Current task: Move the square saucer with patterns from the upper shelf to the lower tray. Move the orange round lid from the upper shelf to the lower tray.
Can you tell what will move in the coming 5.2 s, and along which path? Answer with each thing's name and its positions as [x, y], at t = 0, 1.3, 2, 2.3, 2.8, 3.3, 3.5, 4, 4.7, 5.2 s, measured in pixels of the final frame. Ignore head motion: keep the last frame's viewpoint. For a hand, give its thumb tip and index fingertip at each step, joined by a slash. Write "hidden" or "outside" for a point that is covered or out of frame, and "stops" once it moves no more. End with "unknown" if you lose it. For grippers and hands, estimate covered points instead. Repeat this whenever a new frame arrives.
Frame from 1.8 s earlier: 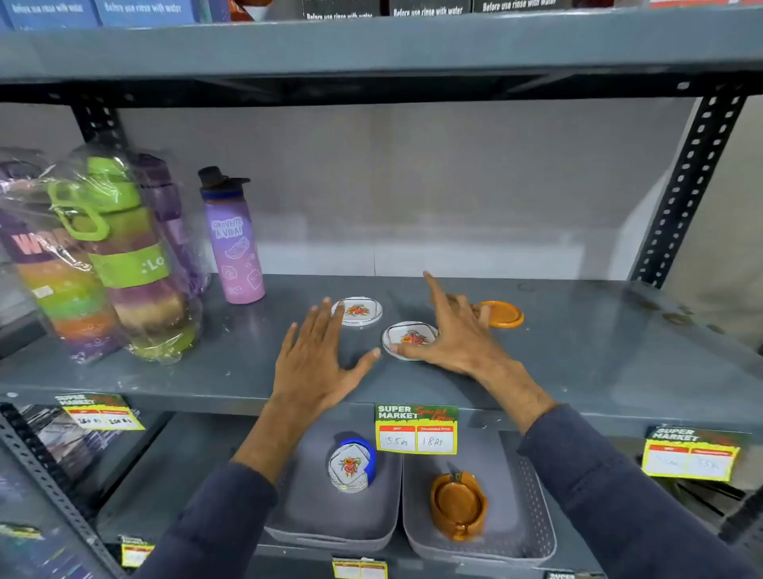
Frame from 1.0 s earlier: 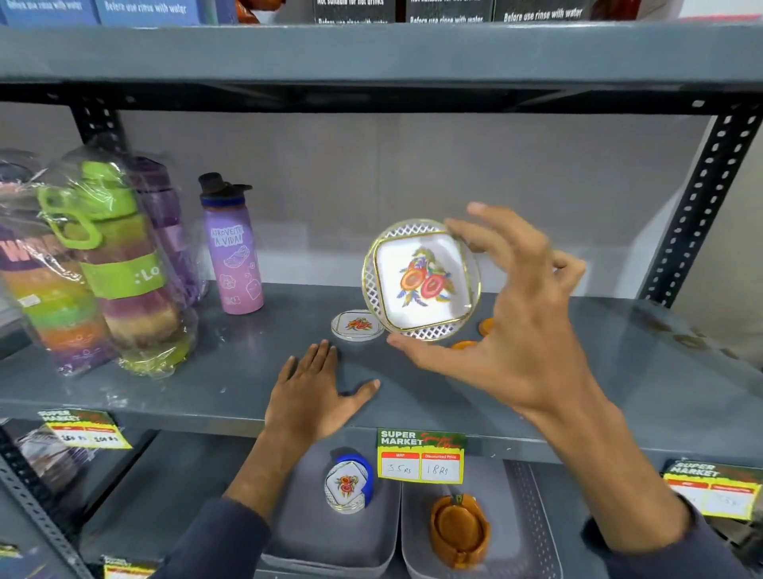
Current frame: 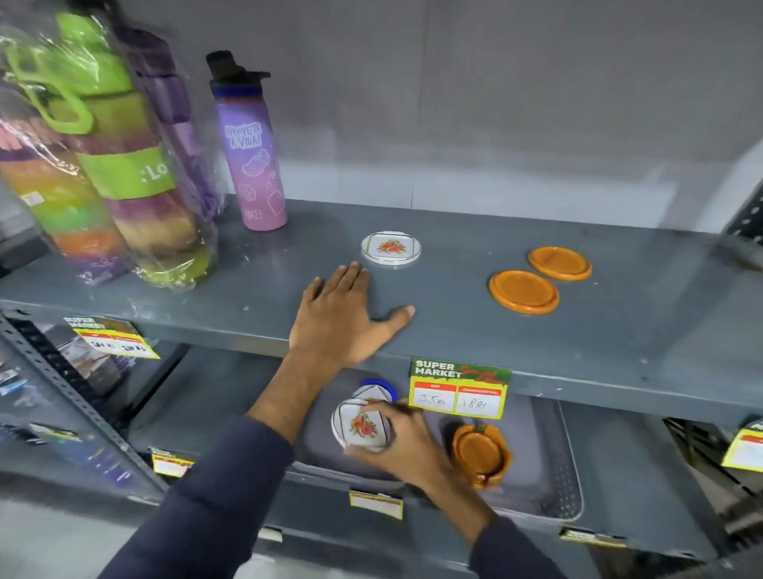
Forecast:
white patterned square saucer: [362, 426] [371, 402] stops
orange round lid: [523, 291] [523, 291] [523, 291] [523, 291] [527, 265] outside [656, 343] [523, 477] [473, 444] [476, 445]
right hand: [345, 456]/[360, 414] [361, 421]/[373, 391] [409, 350]/[439, 292] [493, 287]/[546, 234] [488, 286]/[566, 217] [589, 355]/outside [557, 435]/[744, 272] [502, 513]/[527, 460] [458, 457]/[480, 436] [462, 463]/[480, 435]

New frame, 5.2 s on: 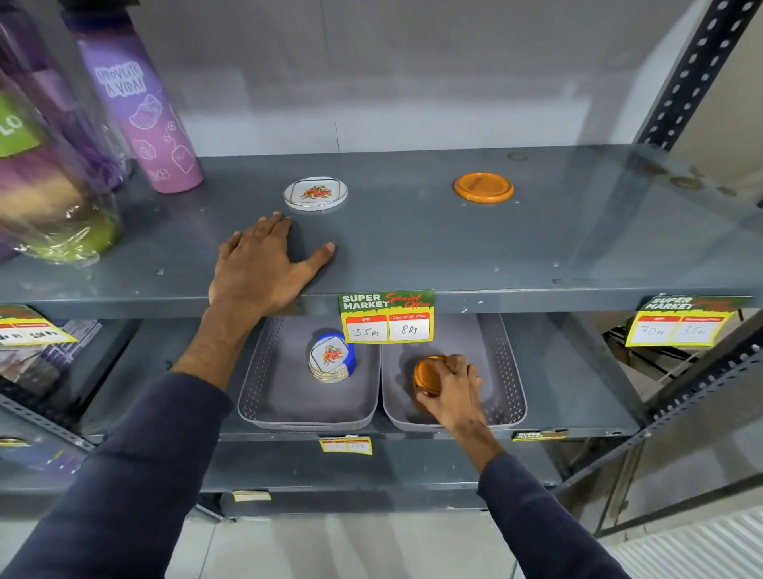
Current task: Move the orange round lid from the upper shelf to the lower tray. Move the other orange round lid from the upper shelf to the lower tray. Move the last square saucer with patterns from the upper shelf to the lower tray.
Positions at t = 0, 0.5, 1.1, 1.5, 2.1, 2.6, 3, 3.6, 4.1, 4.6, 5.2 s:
orange round lid: [483, 187] [483, 187] [483, 187] [483, 187] [475, 136] [532, 89] [469, 336] [438, 382] stops
right hand: [419, 393]/[434, 366] [424, 387]/[432, 382] [493, 244]/[500, 223] [457, 202]/[510, 142] [448, 169]/[518, 86] [471, 207]/outside [457, 393]/[508, 302] [424, 401]/[444, 377] [428, 394]/[446, 373] [443, 362]/[455, 355] [333, 201]/[376, 142]

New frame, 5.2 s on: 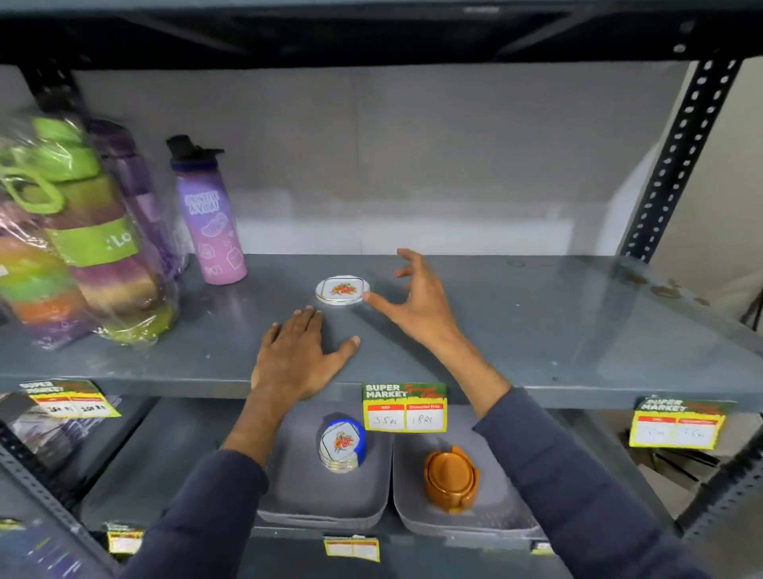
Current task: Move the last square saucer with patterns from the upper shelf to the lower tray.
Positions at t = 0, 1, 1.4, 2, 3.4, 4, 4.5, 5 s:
white patterned square saucer: [342, 290] [359, 232] [358, 361] [321, 477] [328, 440] [334, 438] stops
left hand: [354, 339]/[316, 309] [352, 336]/[318, 306] [336, 348]/[320, 308] [353, 338]/[316, 308] stops
right hand: [361, 301]/[398, 255] [349, 299]/[421, 209] [360, 428]/[410, 331] [315, 501]/[329, 470] [319, 461]/[339, 442] [334, 456]/[343, 434] [389, 447]/[406, 427] [451, 513]/[445, 452]

